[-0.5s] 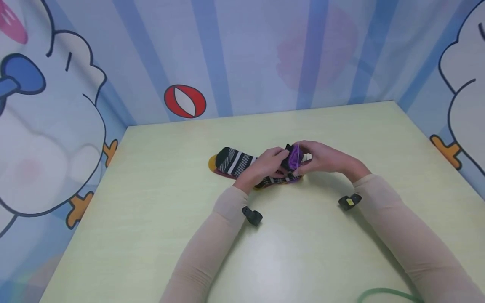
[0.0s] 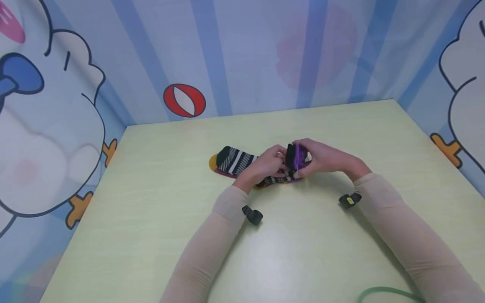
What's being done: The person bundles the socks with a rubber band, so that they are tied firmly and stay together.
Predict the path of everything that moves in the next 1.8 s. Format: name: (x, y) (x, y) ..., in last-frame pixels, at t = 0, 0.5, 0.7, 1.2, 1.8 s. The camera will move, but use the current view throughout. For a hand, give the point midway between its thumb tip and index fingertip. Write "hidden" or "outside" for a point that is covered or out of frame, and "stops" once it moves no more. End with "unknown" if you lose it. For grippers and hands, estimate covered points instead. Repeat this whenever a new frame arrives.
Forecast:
left hand: (282, 160) (288, 165) (291, 165) (288, 166) (287, 166)
right hand: (289, 158) (292, 156) (292, 155) (294, 158) (299, 160)

